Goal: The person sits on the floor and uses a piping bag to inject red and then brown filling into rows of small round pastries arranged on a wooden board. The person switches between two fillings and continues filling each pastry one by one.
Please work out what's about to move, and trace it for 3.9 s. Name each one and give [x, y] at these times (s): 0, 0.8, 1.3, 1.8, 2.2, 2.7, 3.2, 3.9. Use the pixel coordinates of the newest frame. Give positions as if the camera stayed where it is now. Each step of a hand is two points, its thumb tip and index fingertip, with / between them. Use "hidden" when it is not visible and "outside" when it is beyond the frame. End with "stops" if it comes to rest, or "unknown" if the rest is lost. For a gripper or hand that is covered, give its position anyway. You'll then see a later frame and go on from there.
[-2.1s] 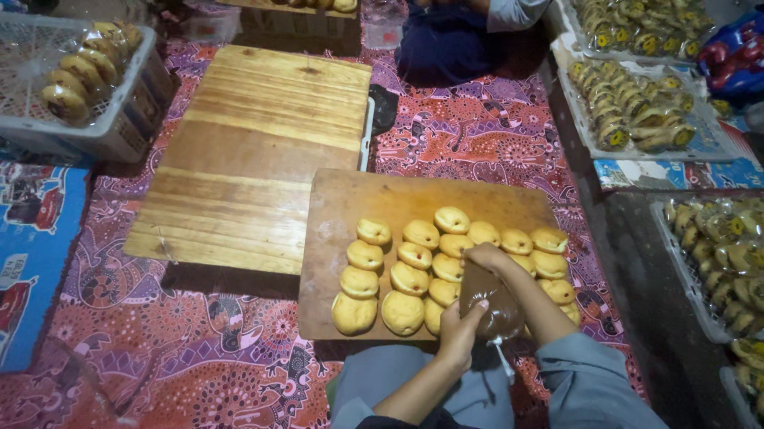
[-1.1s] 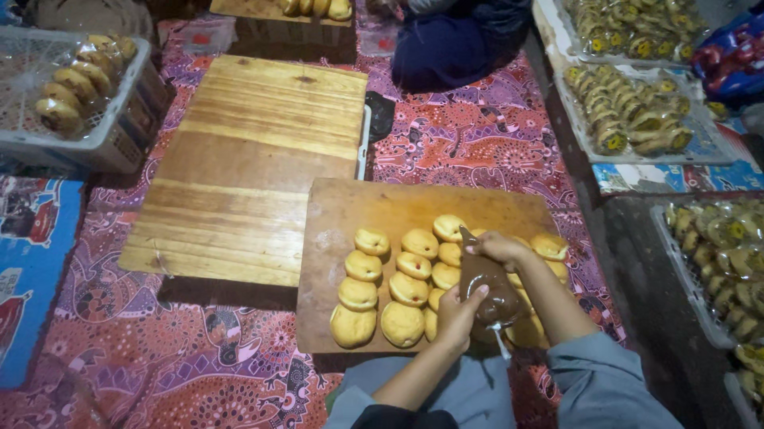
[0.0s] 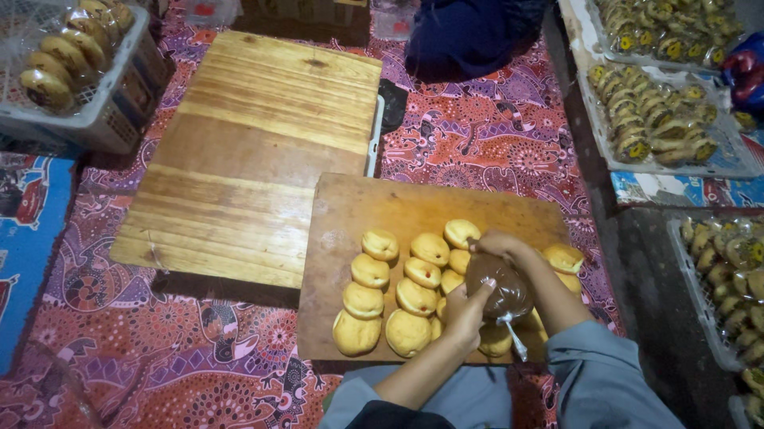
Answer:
piping bag of brown filling: [498, 287] [496, 290] [492, 309] outside outside outside outside outside
left hand: [491, 283]/[493, 283] [490, 283]/[492, 282] [490, 317]/[485, 303] outside/[378, 421] outside outside outside outside
right hand: [471, 248]/[479, 252] [466, 244]/[472, 251] [472, 249]/[471, 259] [371, 400]/[368, 380] [340, 413]/[336, 400] [347, 408]/[342, 404] [351, 394]/[347, 394] [354, 363]/[351, 367]

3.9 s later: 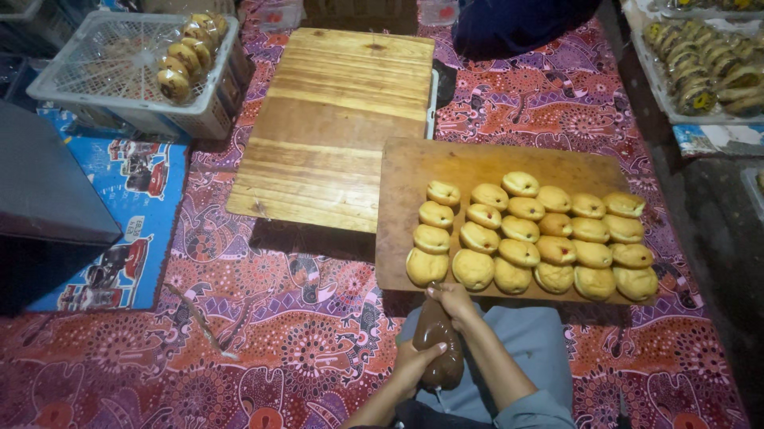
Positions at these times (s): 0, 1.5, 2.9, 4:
piping bag of brown filling: [438, 343] [450, 340] [459, 300] [463, 311]
left hand: [443, 347]/[443, 339] [456, 343]/[452, 332] [463, 299]/[461, 291] [468, 317]/[465, 306]
right hand: [428, 290]/[426, 294] [435, 302]/[434, 292] [436, 251]/[439, 265] [440, 268]/[440, 270]

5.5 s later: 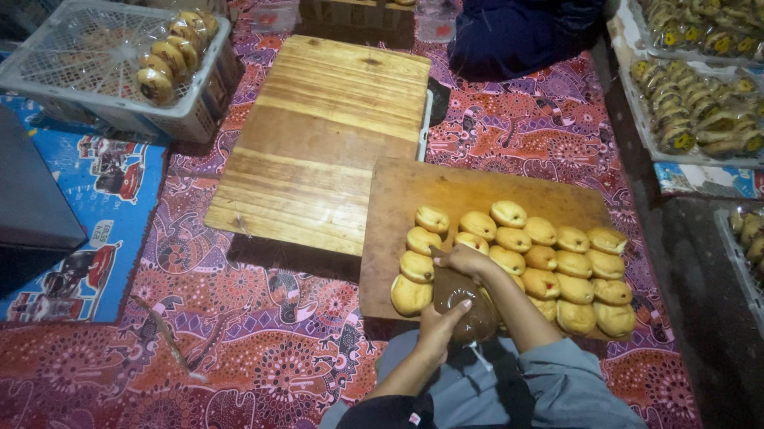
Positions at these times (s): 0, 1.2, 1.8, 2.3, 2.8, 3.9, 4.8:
piping bag of brown filling: [463, 305] [463, 311] [469, 294] [469, 281] [469, 279] [471, 270] outside
left hand: [468, 304]/[464, 295] [472, 324]/[466, 310] [476, 297]/[471, 288] [475, 283]/[471, 273] [473, 276]/[470, 268] [478, 270]/[475, 264] outside/[621, 425]
right hand: [436, 260]/[440, 266] [443, 264]/[439, 268] [451, 261]/[447, 256] [452, 247]/[451, 248] [447, 245]/[453, 246] [440, 230]/[444, 237] outside/[628, 414]

